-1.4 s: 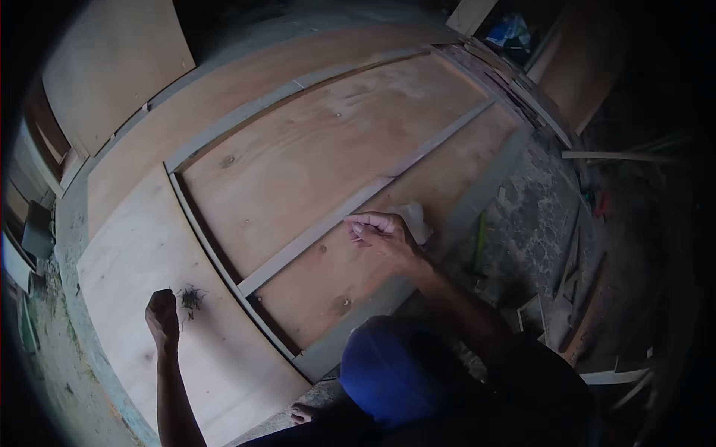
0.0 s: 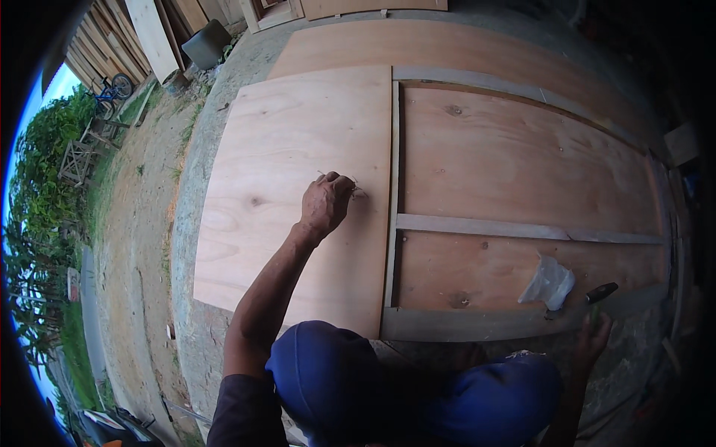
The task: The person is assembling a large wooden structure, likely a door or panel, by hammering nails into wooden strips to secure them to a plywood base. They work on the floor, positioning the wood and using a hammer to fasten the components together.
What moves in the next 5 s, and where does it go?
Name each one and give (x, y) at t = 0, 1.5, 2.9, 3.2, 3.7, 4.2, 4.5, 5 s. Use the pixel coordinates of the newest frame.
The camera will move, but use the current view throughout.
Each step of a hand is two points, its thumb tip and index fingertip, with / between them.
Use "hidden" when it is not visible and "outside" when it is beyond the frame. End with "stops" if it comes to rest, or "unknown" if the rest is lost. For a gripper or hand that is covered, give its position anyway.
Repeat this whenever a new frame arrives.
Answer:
hammer with green handle: (594, 311) (362, 324) (346, 346) (346, 347) (343, 345) (343, 343) (347, 339) (351, 325)
left hand: (354, 191)/(352, 189) (320, 330)/(318, 324) (204, 283)/(203, 281) (204, 284)/(202, 283) (201, 285)/(200, 285) (200, 286)/(199, 285) (221, 292)/(219, 290) (371, 338)/(371, 336)
right hand: (589, 319)/(596, 314) (377, 327)/(368, 304) (386, 330)/(376, 309) (385, 331)/(376, 308) (381, 331)/(375, 312) (379, 334)/(376, 316) (377, 330)/(377, 312) (366, 317)/(382, 312)

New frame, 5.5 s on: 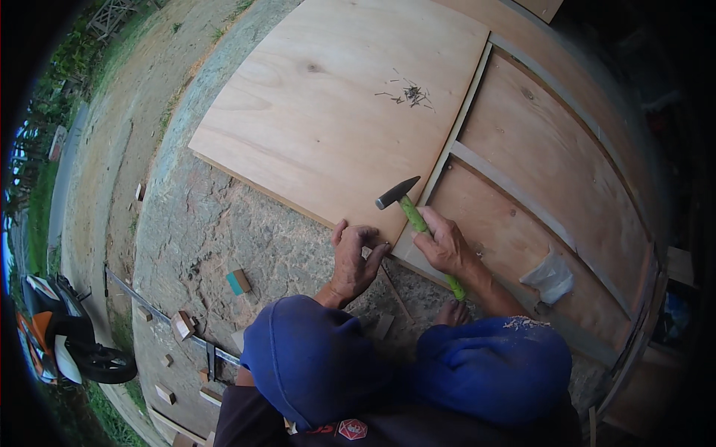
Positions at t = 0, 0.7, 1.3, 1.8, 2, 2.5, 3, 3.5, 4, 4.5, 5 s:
hammer with green handle: (415, 218) (415, 254) (429, 269) (417, 267) (418, 242) (443, 232) (443, 222) (320, 138) (311, 141) (309, 139) (305, 142)
small metal nail: hidden hidden hidden hidden hidden (369, 90) (264, 114) hidden hidden hidden hidden
left hand: (384, 246)/(377, 233) (386, 246)/(379, 240) (369, 241)/(371, 233) (370, 241)/(373, 232) (369, 222)/(375, 208) (368, 98)/(366, 94) (261, 115)/(264, 111) (198, 155)/(201, 154) (222, 147)/(220, 146) (214, 147)/(213, 146) (206, 143)/(209, 142)
right hand: (412, 231)/(413, 213) (441, 275)/(419, 250) (440, 279)/(424, 253) (441, 273)/(416, 248) (438, 264)/(428, 232) (442, 248)/(448, 217) (447, 238)/(446, 204) (316, 146)/(315, 119) (304, 148)/(308, 115) (299, 147)/(305, 115) (297, 148)/(302, 117)

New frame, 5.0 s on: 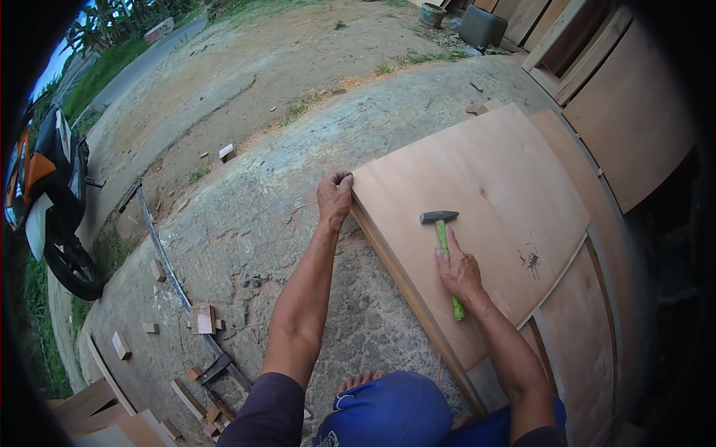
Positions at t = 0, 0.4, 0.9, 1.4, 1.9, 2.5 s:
hammer with green handle: (445, 249) (442, 247) (367, 179) (374, 174) (361, 169) (359, 169)
left hand: (349, 177)/(349, 176) (351, 178)/(348, 177) (354, 180)/(350, 178) (359, 186)/(337, 176) (366, 196)/(354, 191) (365, 195)/(352, 192)
right hand: (439, 252)/(453, 226) (436, 248)/(448, 218) (384, 211)/(380, 181) (389, 209)/(386, 174) (382, 202)/(381, 169) (376, 211)/(373, 180)

